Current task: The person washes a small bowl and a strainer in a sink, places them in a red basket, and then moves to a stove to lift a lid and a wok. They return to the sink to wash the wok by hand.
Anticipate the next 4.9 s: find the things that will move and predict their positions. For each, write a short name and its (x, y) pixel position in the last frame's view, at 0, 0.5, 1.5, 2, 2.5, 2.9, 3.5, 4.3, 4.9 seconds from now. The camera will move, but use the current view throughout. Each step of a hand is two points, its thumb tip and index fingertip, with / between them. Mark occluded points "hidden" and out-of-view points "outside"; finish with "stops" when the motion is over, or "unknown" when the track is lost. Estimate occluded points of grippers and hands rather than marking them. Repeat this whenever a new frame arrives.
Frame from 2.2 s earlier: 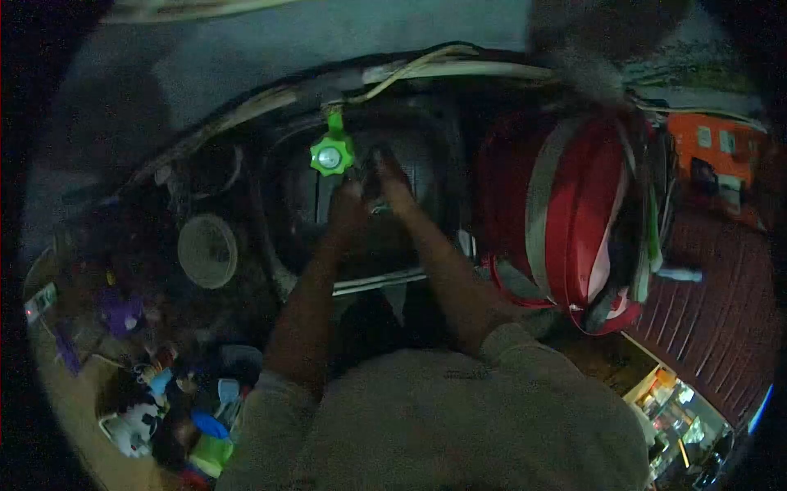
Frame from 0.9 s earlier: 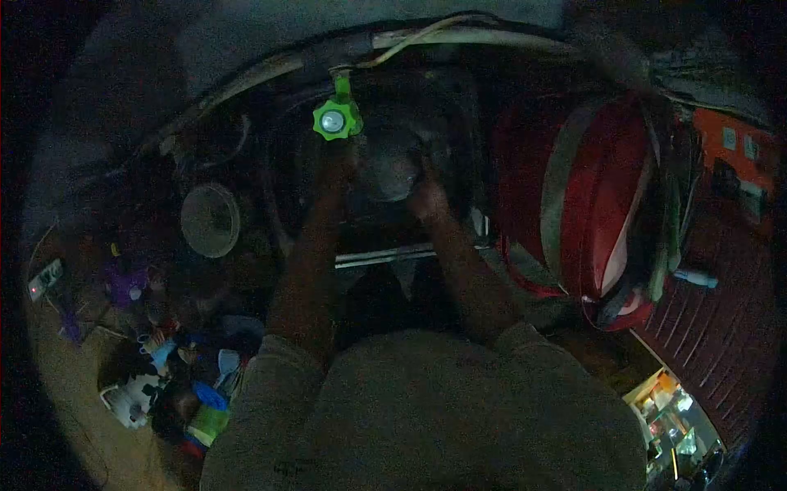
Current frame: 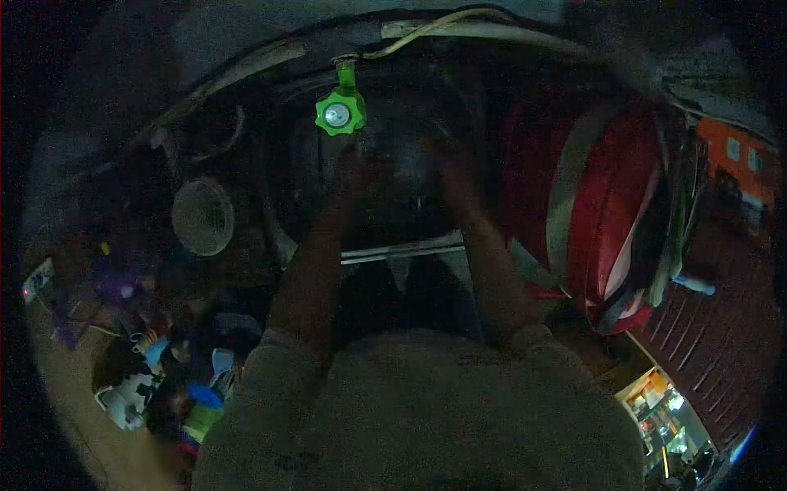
small mesh strainer with straight handle: (396, 160) (383, 159) (356, 158) (455, 131) (665, 320) (696, 316) (713, 248) (699, 233) (699, 225)
small metal grater: (425, 148) (426, 144) (311, 145) (363, 163) hidden hidden hidden hidden (396, 177)
left hand: (380, 153)/(371, 142) (412, 140)/(405, 131) (312, 169)/(308, 162) (356, 161)/(355, 155) (400, 159)/(400, 158) (382, 185)/(383, 183) (365, 189)/(371, 198) (361, 143)/(375, 145) (371, 163)/(385, 149)
right hand: (427, 143)/(432, 143) (464, 175)/(468, 175) (392, 174)/(394, 166) (474, 182)/(471, 165) (605, 423)/(638, 417) (657, 396)/(673, 384) (697, 298)/(704, 283) (683, 289)/(703, 267) (397, 195)/(409, 161)

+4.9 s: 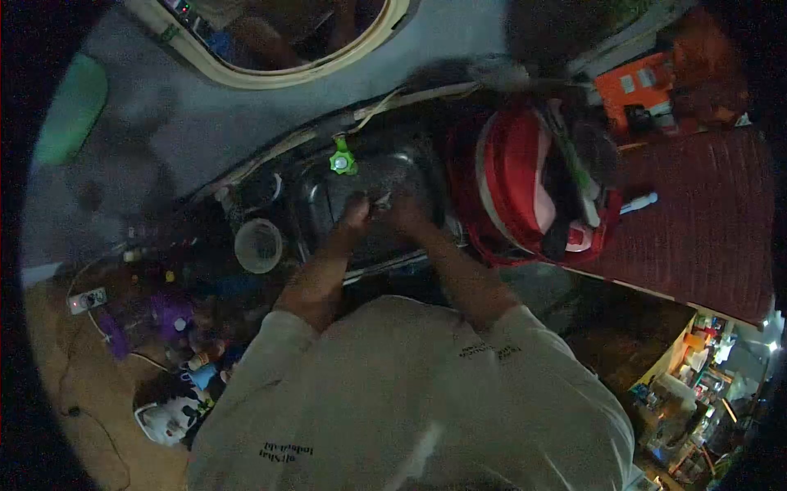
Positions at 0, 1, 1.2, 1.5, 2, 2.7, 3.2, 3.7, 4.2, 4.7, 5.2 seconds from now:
small metal grater: (382, 200) (377, 195) (381, 194) (366, 207) hidden hidden hidden hidden hidden hidden hidden
large round mesh strainer with wire handle: hidden hidden hidden hidden hidden hidden (387, 193) (387, 193) (387, 193) (368, 204) (372, 198)
left hand: (367, 196)/(374, 188) (367, 193)/(367, 189) (371, 193)/(367, 184) (360, 195)/(355, 195) (353, 207)/(346, 196) (367, 214)/(368, 216) (347, 231)/(351, 234) (349, 236)/(347, 224) (344, 233)/(345, 225) (351, 233)/(347, 222) (358, 188)/(355, 188)
right hand: (386, 213)/(389, 191) (383, 198)/(382, 189) (390, 192)/(389, 187) (376, 202)/(372, 195) (390, 198)/(395, 187) (623, 170)/(629, 163) (613, 167)/(615, 157) (602, 327)/(607, 291) (495, 215)/(496, 216) (374, 194)/(380, 194) (387, 213)/(381, 207)

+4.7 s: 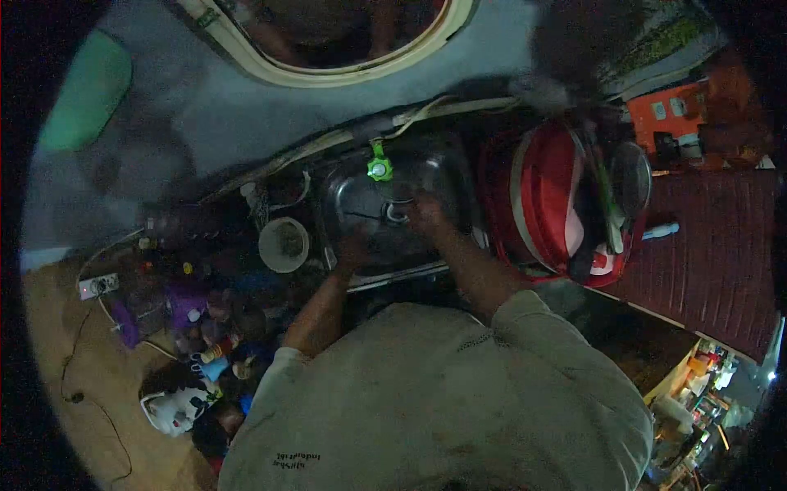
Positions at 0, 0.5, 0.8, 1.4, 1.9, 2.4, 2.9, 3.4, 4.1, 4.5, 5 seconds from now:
small mesh strainer with straight handle: (630, 178) (630, 178) (630, 178) (630, 178) (630, 178) (630, 178) (630, 178) (661, 203) (654, 201) (654, 203) (649, 199)
large round mesh strainer with wire handle: (396, 209) (399, 202) (390, 217) (431, 198) (472, 191) (584, 141) (658, 206) (651, 204) (651, 204) (651, 204) (647, 197)
green star-shaped tap knob: (379, 169) (379, 169) (379, 169) (376, 163) (398, 181) (389, 176) (380, 171) stops
left hand: (378, 238)/(374, 226) (388, 193)/(385, 192) (383, 239)/(386, 232) (396, 168)/(376, 158) (444, 201)/(442, 173) (607, 152)/(596, 140) (666, 220)/(686, 194) (531, 267)/(539, 240) (503, 268)/(503, 255) (577, 242)/(582, 223) (608, 196)/(618, 192)
right hand: (405, 201)/(410, 200) (414, 219)/(408, 212) (402, 206)/(401, 214) (431, 196)/(432, 187) (501, 200)/(498, 205) (682, 288)/(676, 253) (657, 267)/(651, 263) (633, 253)/(631, 250) (629, 247)/(625, 247) (633, 249)/(631, 244) (632, 239)/(635, 237)

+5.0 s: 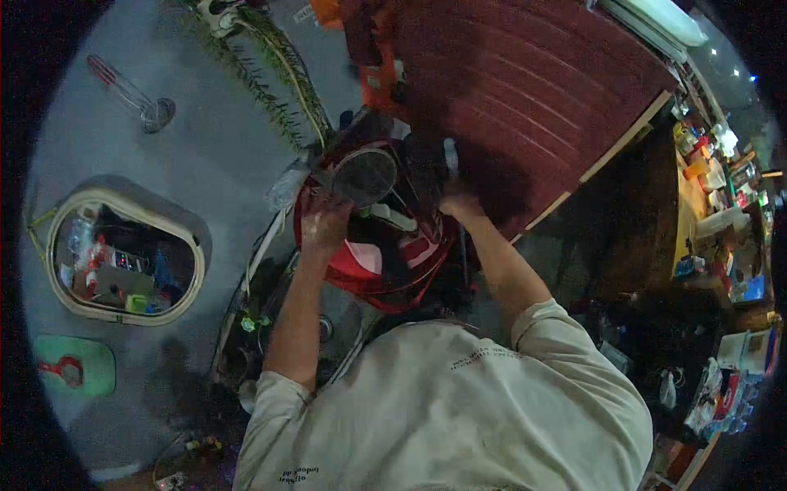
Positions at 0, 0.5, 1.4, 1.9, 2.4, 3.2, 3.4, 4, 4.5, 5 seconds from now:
small mesh strainer with straight handle: (424, 150) (427, 154) (683, 262) (668, 207) (693, 170) (668, 104) (664, 85) (655, 62) (651, 45) (637, 20)
small metal grater: hidden hidden (655, 265) (648, 234) (661, 178) (666, 125) hidden hidden hidden (651, 38)
large round mesh strainer with wire handle: (364, 177) (356, 170) (528, 271) (682, 216) (694, 143) (598, 7) outside outside outside (521, 37)
left hand: (343, 213)/(350, 200) (336, 210)/(337, 204) (485, 301)/(486, 288) (663, 217)/(660, 214) (689, 153)/(687, 155) (594, 19)/(590, 17) outside outside outside (524, 53)/(519, 53)
right hand: (435, 196)/(446, 187) (439, 177)/(443, 170) (648, 273)/(641, 273) (659, 225)/(652, 216) (682, 180)/(679, 171) (670, 121)/(667, 119) (668, 105)/(666, 102) (662, 83)/(658, 81) (661, 68)/(658, 67) (653, 41)/(651, 43)

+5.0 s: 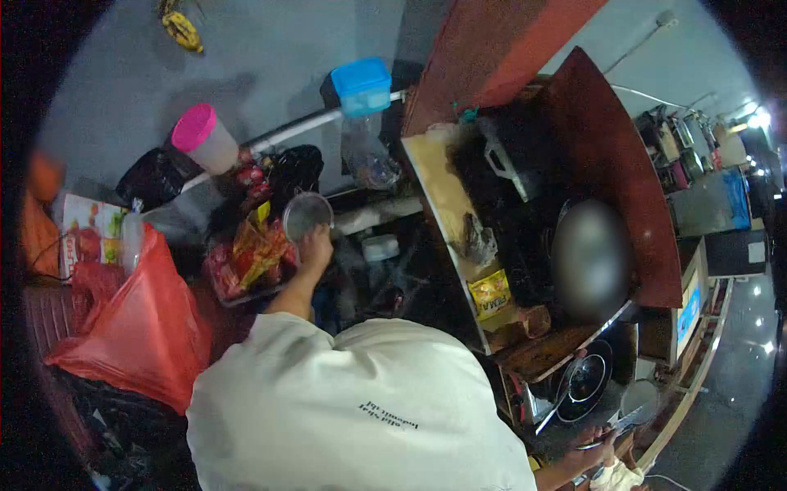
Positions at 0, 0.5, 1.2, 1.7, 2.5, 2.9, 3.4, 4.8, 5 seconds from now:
small mesh strainer with straight handle: (638, 401) (649, 368) (627, 333) (529, 242) (556, 320) (540, 315) (542, 304) (582, 51) (583, 51)
small metal grater: (628, 420) (636, 394) (612, 360) (526, 278) (566, 12) stops
large round mesh strainer with wire handle: (307, 218) (298, 190) (300, 182) (307, 179) stops
left hand: (327, 235)/(329, 226) (317, 200)/(317, 196) (328, 202)/(328, 197) (519, 280)/(530, 279) (577, 3)/outside (592, 116)/(591, 89) (535, 292)/(542, 295) (581, 29)/(577, 41) (583, 30)/(577, 38)
right hand: (618, 431)/(607, 430) (633, 405)/(620, 405) (612, 373)/(597, 375) (539, 293)/(527, 291) (555, 359)/(541, 356) (547, 346)/(532, 346) (529, 302)/(518, 315) (523, 377)/(514, 377) (521, 383)/(514, 384)

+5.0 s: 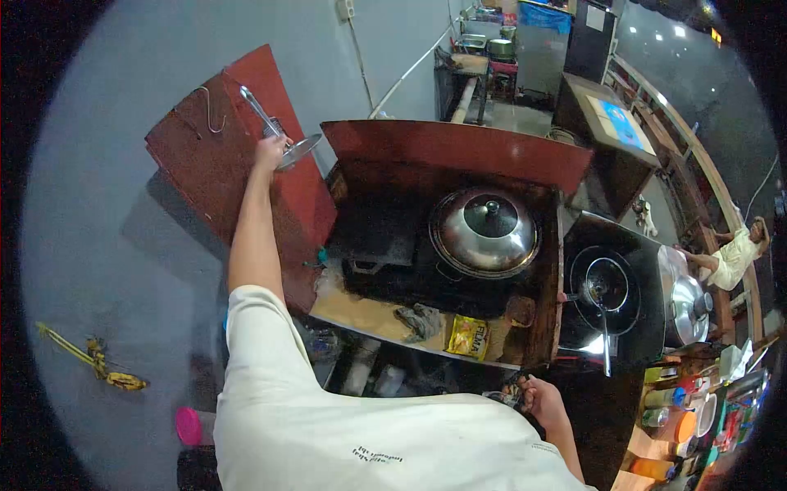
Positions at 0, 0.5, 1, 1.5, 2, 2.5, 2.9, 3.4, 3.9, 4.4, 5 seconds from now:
domed steel wok lid: (484, 232) (484, 232) (484, 232) (496, 233) (491, 228) (499, 195) (482, 209) (481, 211) (477, 214) (481, 230) (642, 280)
long-handled steel frying skimmer: (606, 284) (606, 284) (606, 284) (611, 285) (611, 286) (611, 285) (619, 273) (614, 265) (618, 265) (625, 265) (640, 315)
left hand: (285, 134)/(291, 143) (282, 137)/(287, 144) (295, 187)/(287, 199) (506, 211)/(498, 201) (495, 209)/(490, 202) (483, 167)/(474, 165) (480, 176)/(471, 169) (478, 180)/(469, 172) (476, 182)/(467, 174) (488, 199)/(481, 188) (669, 256)/(664, 243)
right hand: (531, 380)/(527, 386) (544, 375)/(539, 386) (599, 395)/(581, 405) (599, 333)/(591, 335) (591, 301)/(567, 298) (585, 302)/(585, 311) (597, 337)/(592, 339) (601, 351)/(597, 356) (606, 354)/(601, 362) (605, 351)/(599, 356) (624, 376)/(592, 378)

